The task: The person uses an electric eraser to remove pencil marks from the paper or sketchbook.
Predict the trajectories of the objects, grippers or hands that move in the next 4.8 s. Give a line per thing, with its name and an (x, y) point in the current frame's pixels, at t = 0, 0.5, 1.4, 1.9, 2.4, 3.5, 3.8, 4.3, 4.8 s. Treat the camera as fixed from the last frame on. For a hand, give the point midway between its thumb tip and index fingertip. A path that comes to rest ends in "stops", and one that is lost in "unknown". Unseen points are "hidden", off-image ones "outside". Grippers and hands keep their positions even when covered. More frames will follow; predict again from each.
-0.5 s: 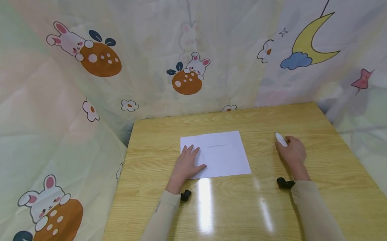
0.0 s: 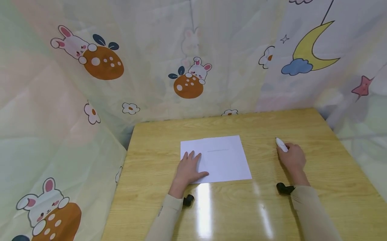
white electric eraser: (282, 145) (280, 144) (272, 144) (266, 145) (254, 147) (241, 143) (240, 142) stops
right hand: (284, 147) (282, 145) (269, 145) (262, 147) (252, 149) (242, 146) (240, 146) stops

